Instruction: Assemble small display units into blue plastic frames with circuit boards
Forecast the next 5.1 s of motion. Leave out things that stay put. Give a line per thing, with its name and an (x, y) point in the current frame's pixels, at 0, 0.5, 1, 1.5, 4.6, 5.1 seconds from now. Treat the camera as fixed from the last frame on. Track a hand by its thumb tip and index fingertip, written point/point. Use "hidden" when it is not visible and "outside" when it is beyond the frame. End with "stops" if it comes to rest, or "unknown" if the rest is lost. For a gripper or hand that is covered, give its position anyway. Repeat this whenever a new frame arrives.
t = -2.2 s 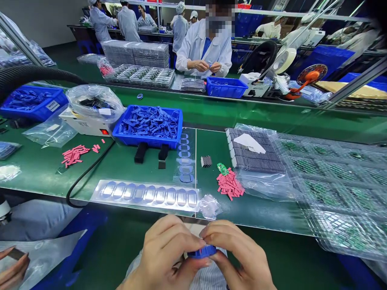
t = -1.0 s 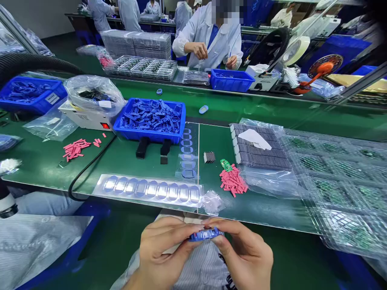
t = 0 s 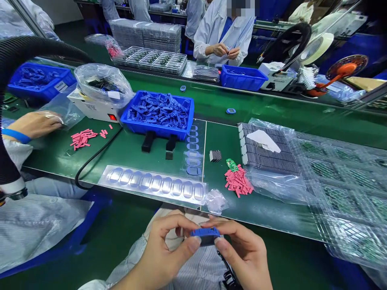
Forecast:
blue plastic frame with display: (206, 234) (207, 238) (213, 230) (214, 226) hidden hidden
left hand: (202, 237)/(202, 233) (202, 240)/(203, 238) (209, 233)/(214, 230) (211, 238)/(208, 222) unknown
right hand: (214, 238)/(211, 235) (212, 238)/(209, 236) (207, 233)/(217, 225) (218, 231)/(215, 226) unknown

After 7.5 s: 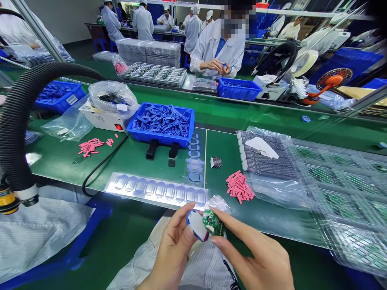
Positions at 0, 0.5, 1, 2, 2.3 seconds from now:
blue plastic frame with display: (197, 225) (194, 226) (196, 228) (209, 229) (213, 238)
green circuit board: (212, 223) (205, 228) (206, 232) (207, 239) (211, 248)
left hand: (191, 224)/(193, 206) (199, 233)/(196, 210) (201, 234)/(199, 213) (202, 231)/(206, 220) (205, 239)/(214, 225)
right hand: (218, 234)/(215, 213) (210, 239)/(206, 218) (213, 239)/(204, 217) (216, 232)/(212, 225) (220, 239)/(216, 230)

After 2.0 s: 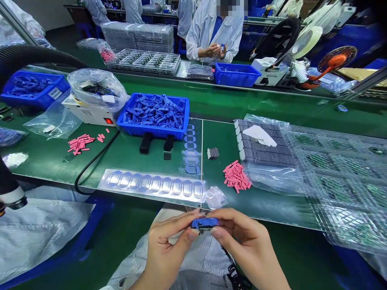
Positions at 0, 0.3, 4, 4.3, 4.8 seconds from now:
blue plastic frame with display: (205, 223) (209, 233) hidden hidden hidden
green circuit board: (206, 229) (209, 238) hidden hidden hidden
left hand: (198, 225)/(202, 214) (201, 233)/(209, 220) unknown
right hand: (211, 227)/(207, 220) (215, 234)/(212, 225) (235, 130)/(233, 129) (241, 171)/(233, 170) (237, 196)/(231, 189)

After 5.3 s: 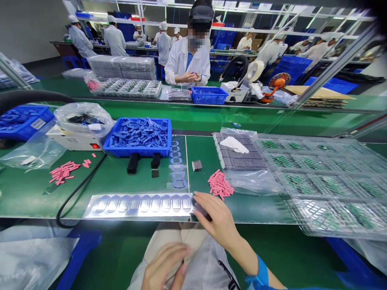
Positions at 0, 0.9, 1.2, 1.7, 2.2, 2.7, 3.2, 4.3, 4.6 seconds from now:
dark glass display panel: (155, 173) (155, 173) (154, 177) (157, 210) (188, 271) (196, 266) (199, 265) (183, 231) (171, 230)
clear protective film: hidden hidden hidden hidden hidden hidden hidden (216, 238) (205, 207)
left hand: (183, 264)/(189, 253) (146, 235)/(147, 212) (153, 258)/(153, 234) (148, 261)/(162, 240) (188, 286)/(205, 285) (194, 275)/(210, 246) (198, 268)/(204, 241) (181, 229)/(184, 219) (169, 226)/(173, 219)
right hand: (197, 209)/(193, 198) (169, 196)/(167, 191) (151, 179)/(154, 174) (155, 207)/(154, 210) (188, 267)/(186, 268) (207, 246)/(203, 255) (209, 243)/(207, 253) (220, 244)/(216, 249) (209, 205)/(209, 204)

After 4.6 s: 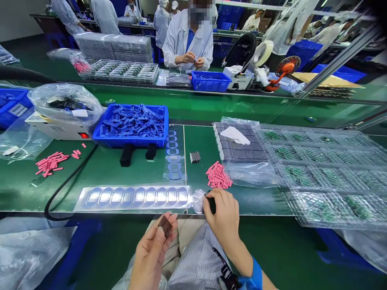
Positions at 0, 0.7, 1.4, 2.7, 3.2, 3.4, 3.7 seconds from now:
dark glass display panel: (165, 226) (183, 260) (191, 264) (192, 267) (191, 254) (179, 230) (180, 230)
clear protective film: hidden hidden hidden hidden (205, 250) (202, 205) (201, 201)
left hand: (163, 223)/(168, 213) (176, 255)/(198, 245) (194, 274)/(200, 248) (202, 283)/(207, 245) (197, 263)/(200, 239) (179, 233)/(186, 219) (180, 233)/(187, 219)
right hand: (207, 198)/(206, 197) (181, 275)/(180, 249) (206, 247)/(204, 258) (207, 248)/(204, 259) (214, 254)/(209, 265) (212, 210)/(212, 214) (206, 200)/(205, 199)

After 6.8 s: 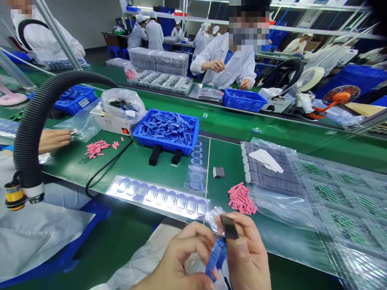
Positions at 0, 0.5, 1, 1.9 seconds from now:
dark glass display panel: (229, 227) (213, 252) (199, 247) (179, 215)
blue plastic frame: (216, 258) (204, 251) (198, 247) (179, 215)
left hand: outside/(221, 281) (184, 240)/(211, 230) (176, 236)/(205, 217) (171, 214)/(180, 206)
right hand: (242, 239)/(229, 220) (221, 265)/(215, 238) (207, 258)/(205, 232) (222, 175)/(222, 168)

